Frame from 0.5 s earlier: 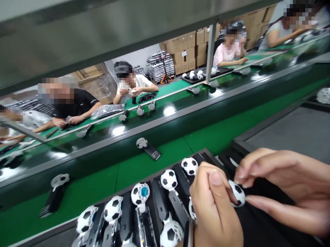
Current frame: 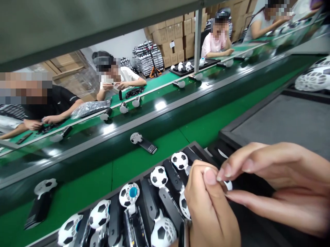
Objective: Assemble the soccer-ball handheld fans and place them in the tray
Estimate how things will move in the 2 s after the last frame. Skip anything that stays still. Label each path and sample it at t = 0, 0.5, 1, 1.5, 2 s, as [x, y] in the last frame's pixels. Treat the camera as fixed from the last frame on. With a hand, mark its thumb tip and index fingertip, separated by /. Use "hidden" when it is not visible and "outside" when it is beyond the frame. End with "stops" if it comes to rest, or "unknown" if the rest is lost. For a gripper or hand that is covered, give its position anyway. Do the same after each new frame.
soccer-ball handheld fan: [144, 143] [144, 143] [144, 143] [144, 143] [154, 141]
left hand: [204, 173]/[224, 185] [208, 172]/[226, 187] [209, 170]/[226, 187] [211, 218]/[228, 235] [236, 203]/[224, 179]
right hand: [234, 197]/[243, 176] [233, 196]/[240, 171] [231, 194]/[237, 169] [171, 134]/[176, 132] [159, 143]/[164, 142]

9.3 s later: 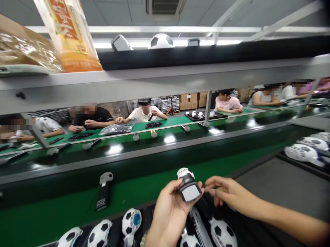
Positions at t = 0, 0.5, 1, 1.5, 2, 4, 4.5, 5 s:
soccer-ball handheld fan: [188, 185] [198, 185] [199, 187] [203, 187] [209, 198] [223, 34] stops
soccer-ball handheld fan: [104, 190] [104, 190] [104, 190] [104, 190] [104, 190] [104, 190] [163, 174] [194, 180]
left hand: [181, 177]/[183, 175] [199, 191]/[188, 168] [200, 192]/[189, 169] [212, 187]/[194, 169] [194, 176]/[198, 175] unknown
right hand: [207, 183]/[204, 184] [216, 208]/[205, 188] [216, 206]/[206, 188] [217, 206]/[207, 189] [218, 206]/[207, 190] [202, 46]/[204, 25] [156, 180]/[160, 177] [190, 171]/[188, 180]

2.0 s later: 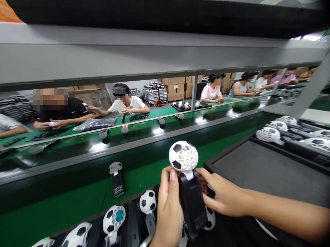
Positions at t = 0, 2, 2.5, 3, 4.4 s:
soccer-ball handheld fan: [190, 189] outside outside outside hidden
soccer-ball handheld fan: [117, 178] [117, 178] [148, 169] [177, 174] [185, 176]
right hand: [199, 194]/[189, 180] outside [140, 175]/[144, 172] [172, 163]/[170, 172] [180, 165]/[178, 167]

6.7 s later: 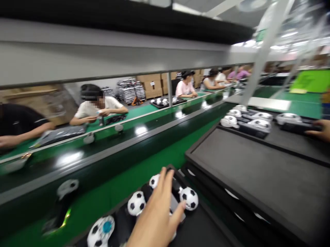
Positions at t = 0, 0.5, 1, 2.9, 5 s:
soccer-ball handheld fan: [62, 205] [62, 205] [62, 205] [116, 177] [279, 111]
left hand: [182, 200]/[170, 172] [182, 219]/[169, 186] [167, 201]/[162, 182] [132, 173]/[130, 173] unknown

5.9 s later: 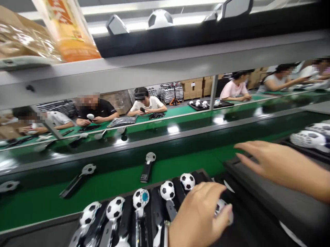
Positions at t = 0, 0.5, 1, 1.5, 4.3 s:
soccer-ball handheld fan: [148, 167] [156, 162] [187, 156] [205, 172] hidden
left hand: [229, 211]/[228, 190] [167, 156]/[164, 155] [201, 165]/[194, 164] [215, 183]/[206, 165] [205, 220]/[196, 182]
right hand: [238, 155]/[234, 150] [205, 175]/[206, 181] [196, 158]/[194, 167] [197, 162]/[195, 170] [218, 180]/[213, 179]

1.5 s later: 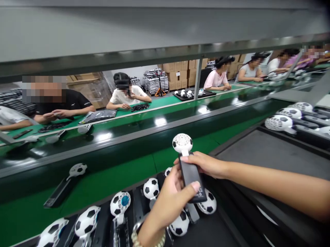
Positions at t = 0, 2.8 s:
left hand: [199, 182]/[190, 160] [188, 230]/[179, 182]
right hand: [180, 159]/[178, 167] [202, 175]/[197, 174]

